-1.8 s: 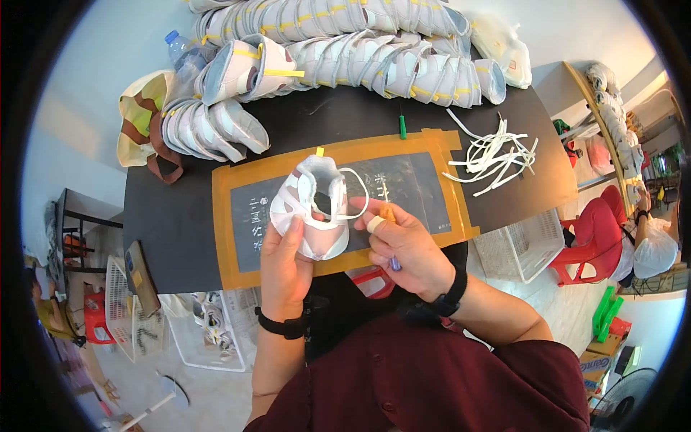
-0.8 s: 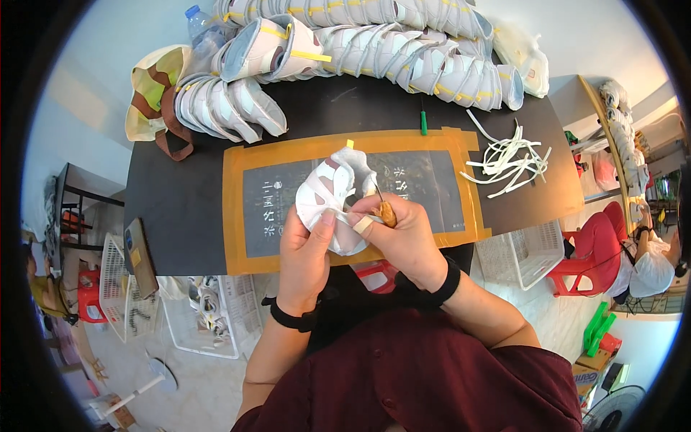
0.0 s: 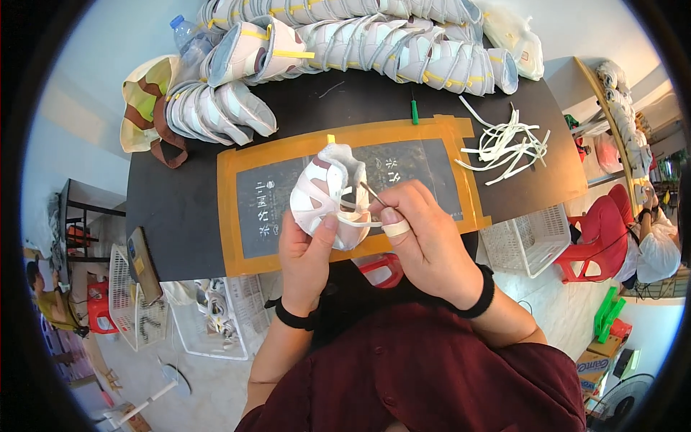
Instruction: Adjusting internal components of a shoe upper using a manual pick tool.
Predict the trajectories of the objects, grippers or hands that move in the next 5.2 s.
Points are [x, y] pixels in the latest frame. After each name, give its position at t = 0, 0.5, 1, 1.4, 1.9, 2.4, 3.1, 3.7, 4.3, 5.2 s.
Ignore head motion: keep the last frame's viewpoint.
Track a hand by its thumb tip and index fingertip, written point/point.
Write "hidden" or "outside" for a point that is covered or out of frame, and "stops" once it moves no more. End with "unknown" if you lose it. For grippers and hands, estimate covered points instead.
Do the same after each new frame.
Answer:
white and pink shoe upper with lace: [329, 195] [332, 192] [339, 186] [327, 190] [333, 187] [332, 189] [332, 189] [336, 192] [342, 188] [337, 178]
wooden-handled pick tool: [382, 203] [366, 224] [375, 232] [382, 238] [364, 204] [371, 203] [370, 203] [365, 231] [369, 215] hidden
left hand: [328, 218]/[316, 191] [332, 217]/[320, 192] [346, 220]/[334, 197] [319, 203]/[312, 184] [334, 213]/[324, 188] [327, 216]/[321, 190] [338, 220]/[324, 189] [335, 217]/[324, 194] [340, 210]/[337, 192] [336, 207]/[334, 203]
right hand: [382, 217]/[382, 201] [369, 233]/[369, 230] [365, 230]/[368, 220] [386, 254]/[395, 246] [352, 217]/[357, 202] [351, 214]/[358, 208] [354, 212]/[362, 199] [371, 248]/[366, 241] [380, 231]/[383, 225] [355, 212]/[355, 209]

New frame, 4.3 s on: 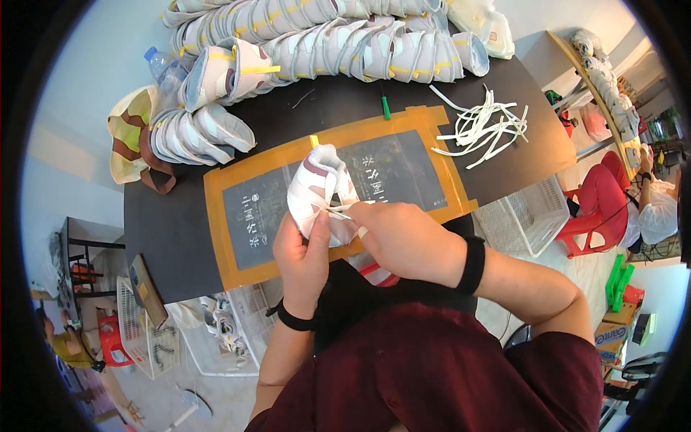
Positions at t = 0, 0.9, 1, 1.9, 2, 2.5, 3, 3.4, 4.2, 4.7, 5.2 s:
white and pink shoe upper with lace: [322, 194] [317, 186] [317, 185] [323, 197] [320, 199] [324, 216] [322, 215] [323, 215] [322, 221] [320, 229] [322, 226]
wooden-handled pick tool: [351, 217] hidden hidden [369, 222] [385, 209] [349, 203] [343, 196] [373, 173] [338, 197] [334, 205] [335, 203]
left hand: [323, 216]/[318, 199] [320, 214]/[318, 210] [319, 214]/[317, 211] [319, 213]/[316, 200] [312, 214]/[309, 198] [316, 216]/[312, 198] [315, 218]/[311, 198] [312, 220]/[307, 199] [310, 222]/[303, 197] [312, 229]/[309, 201] [310, 228]/[309, 202]
right hand: [364, 231]/[366, 225] [338, 216]/[338, 213] [334, 214]/[336, 213] [381, 235]/[387, 223] [379, 222]/[390, 209] [337, 221]/[334, 213] [345, 205]/[346, 193] [366, 187]/[356, 173] [330, 223]/[328, 217] [332, 227]/[326, 220] [332, 222]/[329, 217]

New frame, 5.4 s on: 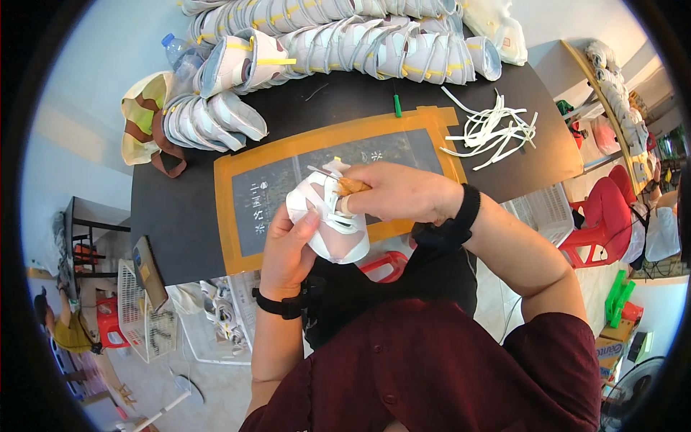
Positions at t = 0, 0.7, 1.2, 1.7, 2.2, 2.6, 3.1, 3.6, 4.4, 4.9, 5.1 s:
white and pink shoe upper with lace: [327, 215] [331, 214] [338, 191] [333, 193] [340, 193] [338, 197] [341, 196] [344, 196] [344, 196] [336, 193] [338, 193]
wooden-handled pick tool: [349, 185] [380, 214] [378, 205] [371, 214] [391, 199] [392, 202] [400, 199] [397, 205] [396, 206] [383, 229] [380, 227]
left hand: [310, 213]/[311, 188] [285, 193]/[300, 178] [331, 233]/[330, 222] [322, 222]/[322, 205] [340, 230]/[334, 207] [344, 231]/[337, 212] [357, 230]/[349, 207] [357, 231]/[350, 210] [355, 225]/[347, 208] [348, 219]/[341, 208] [348, 220]/[341, 208]
right hand: [342, 203]/[341, 212] [372, 238]/[361, 226] [361, 225]/[354, 211] [357, 231]/[345, 210] [362, 210]/[360, 204] [370, 210]/[366, 207] [374, 201]/[374, 201] [365, 211]/[373, 213] [381, 205]/[377, 210] [390, 241]/[383, 229] [392, 241]/[379, 223]

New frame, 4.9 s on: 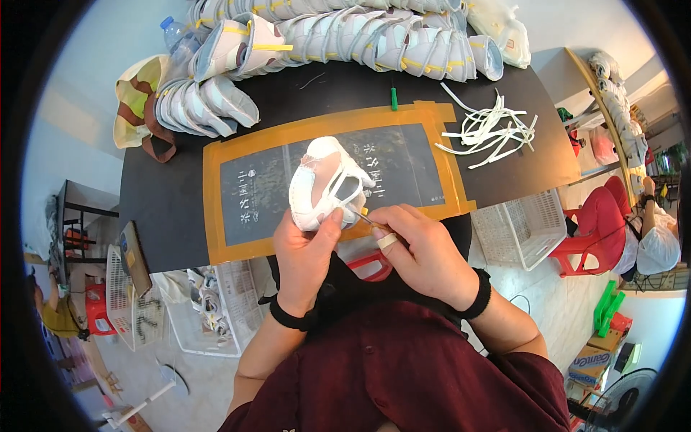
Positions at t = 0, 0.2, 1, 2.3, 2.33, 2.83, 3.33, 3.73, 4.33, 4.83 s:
white and pink shoe upper with lace: [327, 184] [329, 184] [336, 183] [328, 176] [327, 176] [337, 190] [328, 199] [326, 198] [323, 193] [346, 223]
wooden-handled pick tool: [374, 224] [371, 221] [362, 213] hidden hidden [375, 212] [378, 212] [371, 209] [379, 219] [372, 227]
left hand: [338, 212]/[331, 200] [338, 213]/[332, 199] [335, 214]/[333, 201] [325, 204]/[329, 196] [325, 204]/[330, 196] [327, 206]/[328, 197] [327, 207]/[328, 194] [333, 204]/[331, 193] [310, 196]/[314, 189] [314, 224]/[321, 216]
right hand: [381, 237]/[374, 224] [383, 237]/[370, 218] [389, 236]/[367, 211] [359, 214]/[351, 210] [356, 212]/[349, 208] [411, 232]/[403, 217] [363, 215]/[350, 195] [352, 216]/[347, 204] [360, 227]/[360, 220] [404, 225]/[387, 211]

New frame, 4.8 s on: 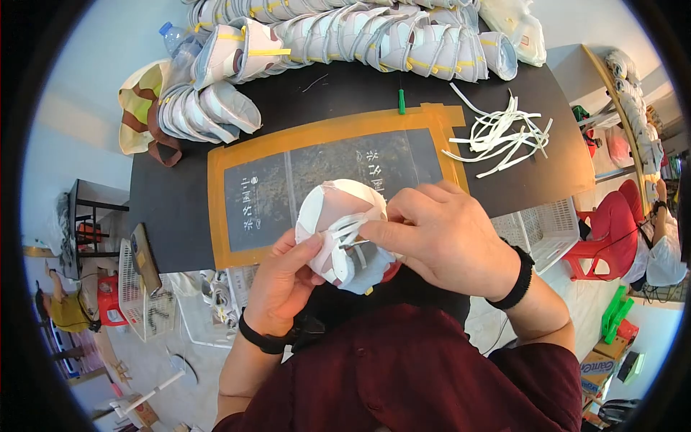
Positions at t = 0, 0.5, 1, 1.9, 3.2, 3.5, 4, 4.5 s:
white and pink shoe upper with lace: [343, 234] [355, 255] [361, 272] [341, 272] [322, 232] [322, 225] [316, 213] [307, 207]
wooden-handled pick tool: [367, 241] hidden hidden [396, 231] [385, 223] [382, 220] [372, 223] [365, 218]
left hand: [312, 234]/[320, 225] [324, 246]/[337, 237] [323, 248]/[346, 236] [306, 231]/[320, 221] [304, 230]/[325, 186] [316, 227]/[322, 182] [327, 229]/[324, 188] [326, 228]/[318, 191]
right hand: [401, 240]/[382, 225] [411, 269]/[401, 249] [396, 265]/[392, 258] [373, 246]/[362, 245] [342, 236]/[342, 232] [348, 232]/[349, 224] [348, 231]/[349, 221] [351, 225]/[356, 208]

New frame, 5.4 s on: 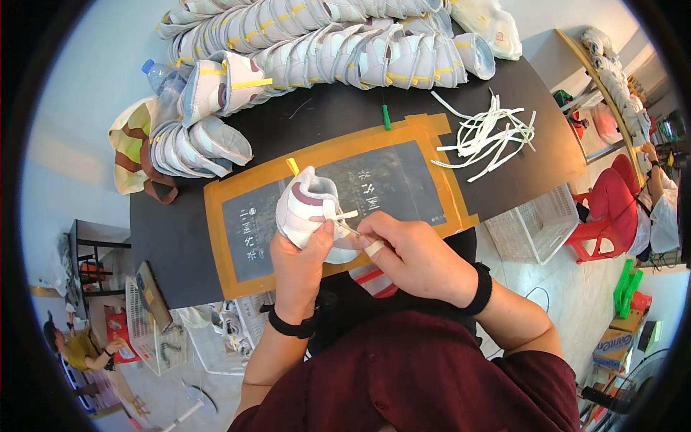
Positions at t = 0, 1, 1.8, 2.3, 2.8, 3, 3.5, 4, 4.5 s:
white and pink shoe upper with lace: [312, 214] [320, 211] [315, 204] [310, 203] [307, 203] [308, 204] [326, 236] [324, 256] [324, 254]
wooden-handled pick tool: [364, 239] [351, 221] hidden hidden hidden hidden [403, 188] [356, 233] [348, 228]
left hand: [329, 225]/[317, 199] [332, 224]/[326, 211] [327, 219]/[322, 202] [324, 217]/[317, 199] [322, 215]/[314, 196] [321, 217]/[315, 198] [321, 249]/[318, 218] [319, 250]/[318, 216] [315, 249]/[313, 218]
right hand: [374, 246]/[368, 238] [357, 228]/[360, 234] [348, 231]/[348, 222] [343, 228]/[345, 225] [332, 227]/[338, 229] [337, 226]/[340, 223] [369, 221]/[384, 210] [341, 254]/[334, 249] [336, 248]/[330, 237]

